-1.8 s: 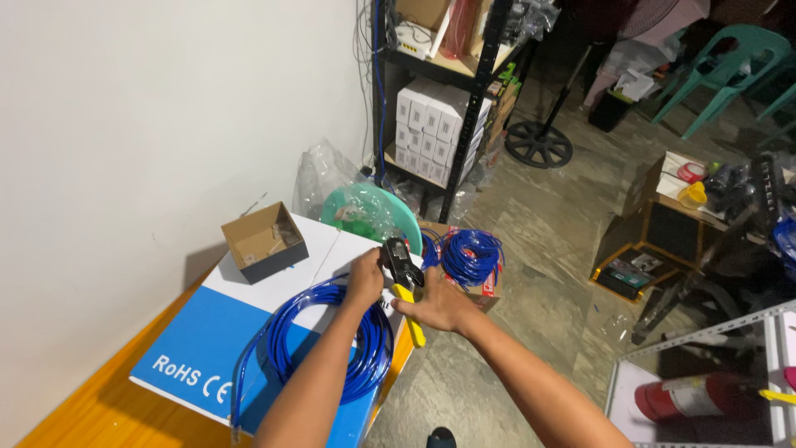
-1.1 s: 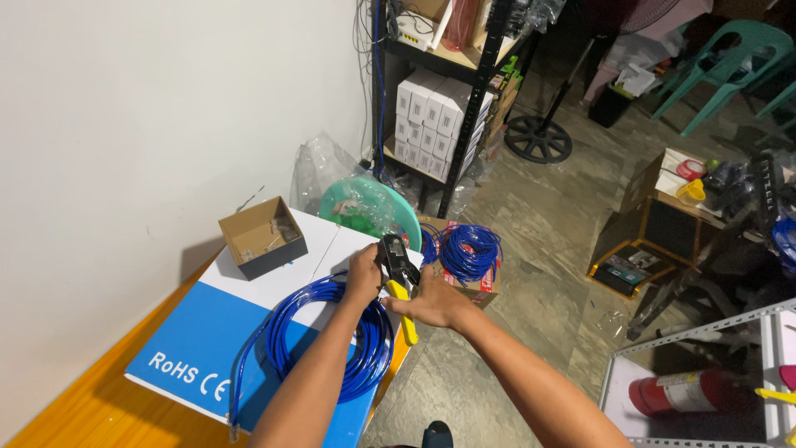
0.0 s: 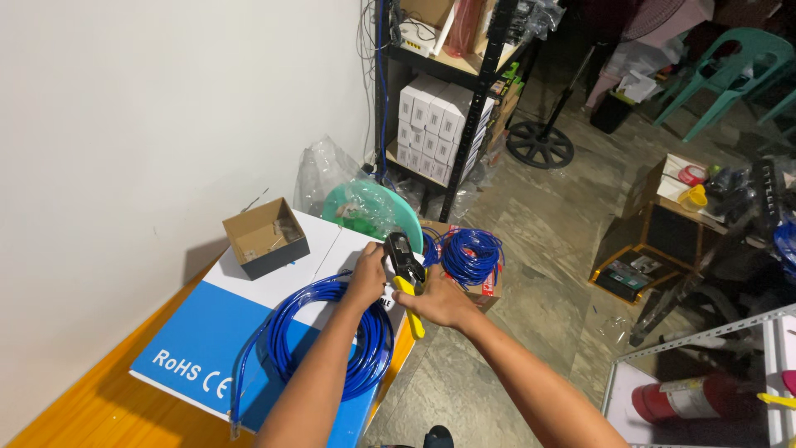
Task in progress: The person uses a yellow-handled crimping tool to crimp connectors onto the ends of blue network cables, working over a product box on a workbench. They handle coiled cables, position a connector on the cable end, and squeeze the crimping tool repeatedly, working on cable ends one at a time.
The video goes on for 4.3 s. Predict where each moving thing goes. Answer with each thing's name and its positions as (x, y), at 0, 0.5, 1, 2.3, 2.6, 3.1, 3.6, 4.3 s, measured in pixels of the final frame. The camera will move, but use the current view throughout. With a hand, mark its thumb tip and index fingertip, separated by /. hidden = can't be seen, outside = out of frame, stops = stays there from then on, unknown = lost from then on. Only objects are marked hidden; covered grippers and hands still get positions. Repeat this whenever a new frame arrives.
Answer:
yellow-handled crimping tool: (405, 268) (403, 267) (404, 256) (416, 228) (430, 213) (422, 206) (412, 68) (451, 131)
coiled blue network cable: (328, 336) (330, 337) (332, 323) (338, 298) (346, 285) (335, 289) (322, 171) (375, 206)
left hand: (376, 268)/(391, 248) (376, 258)/(390, 248) (380, 247)/(393, 240) (387, 224)/(405, 214) (397, 209)/(410, 199) (392, 204)/(410, 190) (385, 88)/(402, 74) (431, 128)/(439, 124)
right hand: (394, 298)/(430, 272) (395, 304)/(430, 280) (394, 287)/(430, 263) (410, 259)/(445, 240) (422, 243)/(459, 215) (417, 243)/(454, 222) (388, 96)/(445, 89) (446, 160)/(478, 150)

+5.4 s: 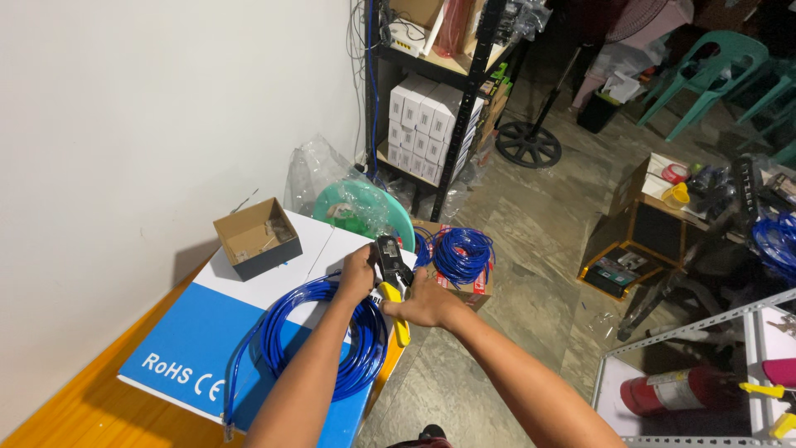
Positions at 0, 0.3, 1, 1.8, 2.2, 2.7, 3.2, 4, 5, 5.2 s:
yellow-handled crimping tool: (393, 271) (392, 275) (399, 273) (390, 265) (380, 276) (370, 274) (373, 270) (381, 263) stops
coiled blue network cable: (322, 337) (315, 343) (319, 344) (279, 354) (257, 372) (256, 357) (274, 350) (295, 334) (302, 329) (302, 327)
left hand: (372, 260)/(386, 249) (365, 266)/(381, 253) (370, 263)/(384, 254) (342, 256)/(348, 253) (326, 265)/(333, 263) (323, 260)/(328, 258) (332, 258)/(337, 258) (345, 253)/(349, 251) stops
right hand: (383, 308)/(421, 280) (384, 313)/(421, 288) (392, 313)/(430, 287) (381, 298)/(406, 277) (355, 305)/(384, 313) (355, 299)/(374, 304) (360, 296)/(378, 299) (375, 289)/(387, 289) stops

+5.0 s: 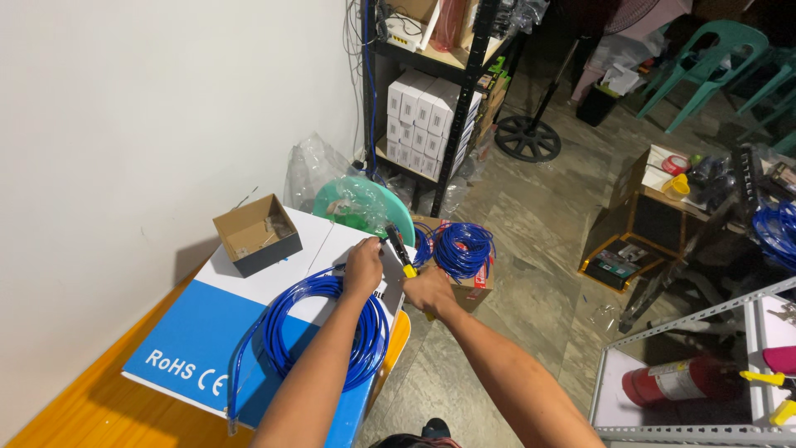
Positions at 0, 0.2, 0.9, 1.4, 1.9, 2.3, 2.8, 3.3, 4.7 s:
yellow-handled crimping tool: (405, 261) (405, 259) (425, 252) (399, 266) (345, 313) stops
coiled blue network cable: (326, 331) (326, 329) (328, 336) (326, 342) (323, 348) (316, 344) (371, 307) (397, 287) (440, 266)
left hand: (377, 244)/(381, 241) (377, 243)/(382, 238) (373, 246)/(377, 239) (377, 252)/(382, 251) (322, 321)/(314, 289) (310, 313)/(312, 293) (362, 277)/(357, 261) (361, 283)/(361, 279) (425, 260)/(420, 258)
right hand: (405, 281)/(422, 287) (408, 279)/(424, 287) (409, 262)/(423, 252) (369, 295)/(386, 270) (391, 275)/(386, 259) (351, 280)/(359, 291) (395, 282)/(392, 278) (425, 276)/(429, 274) (449, 271)/(451, 279)

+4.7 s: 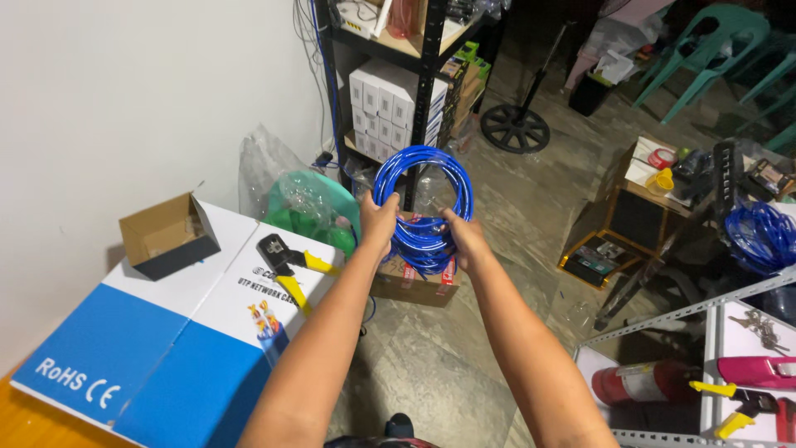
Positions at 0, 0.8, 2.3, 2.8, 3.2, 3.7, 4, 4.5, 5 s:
coiled blue network cable: (423, 199) (430, 192) (351, 193) (371, 244) (378, 249) stops
coiled blue network cable: (428, 251) (428, 251) (428, 251) (428, 251) (428, 251) (434, 237) (436, 213) (418, 190) (378, 209)
left hand: (399, 188)/(392, 187) (419, 198)/(393, 206) (376, 242)/(358, 241) (380, 268)/(366, 265) (391, 270)/(377, 268) (404, 255)/(396, 256) (430, 203)/(420, 201) (395, 172)/(390, 170) (351, 201)/(344, 202)
right hand: (440, 211)/(442, 224) (456, 199)/(471, 204) (360, 200)/(384, 201) (376, 246)/(382, 260) (401, 239)/(415, 230) (423, 241)/(429, 216) (424, 234)/(426, 214) (435, 169)/(472, 147) (391, 185)/(396, 188)

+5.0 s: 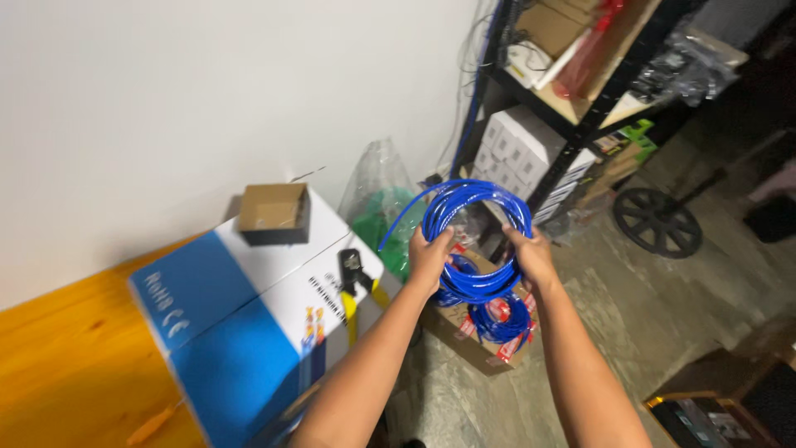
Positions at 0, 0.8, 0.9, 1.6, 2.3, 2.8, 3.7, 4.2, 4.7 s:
yellow-handled crimping tool: (356, 281) (356, 281) (356, 281) (356, 281) (356, 281) (356, 281) (386, 280) (385, 273) (391, 275)
coiled blue network cable: (478, 240) (277, 298) (255, 300) (210, 333) (206, 330) (200, 325) (193, 336) (166, 343) (170, 339)
left hand: (452, 225)/(445, 222) (357, 211)/(346, 211) (350, 211)/(344, 221) (365, 249)/(357, 252) (393, 250)/(387, 255) (378, 270)/(372, 271) (378, 264)/(374, 267) (365, 274)/(359, 277) (366, 248)/(369, 244)
right hand: (504, 224)/(508, 229) (345, 243)/(359, 249) (334, 248)/(337, 235) (331, 281)/(340, 267) (389, 274)/(392, 270) (403, 261)/(402, 260) (373, 295)/(396, 291) (384, 294)/(401, 290) (376, 294)/(408, 286)

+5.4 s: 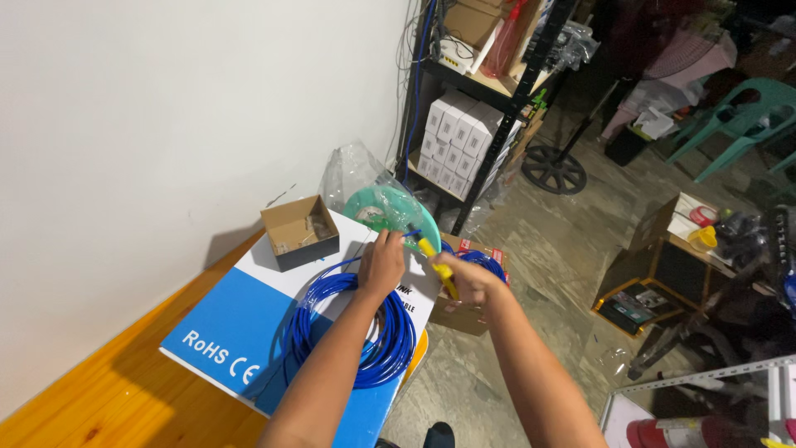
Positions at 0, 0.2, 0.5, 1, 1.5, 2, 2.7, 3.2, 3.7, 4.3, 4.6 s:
yellow-handled crimping tool: (429, 251) (455, 238) (441, 246) (431, 234) stops
right hand: (430, 258)/(423, 272) (464, 241)/(439, 241) (432, 252)/(418, 246) (419, 236)/(410, 238) (415, 249)/(400, 251) (420, 255)/(404, 240) (416, 256)/(399, 252) (419, 262)/(398, 246) (420, 259)/(401, 250) stops

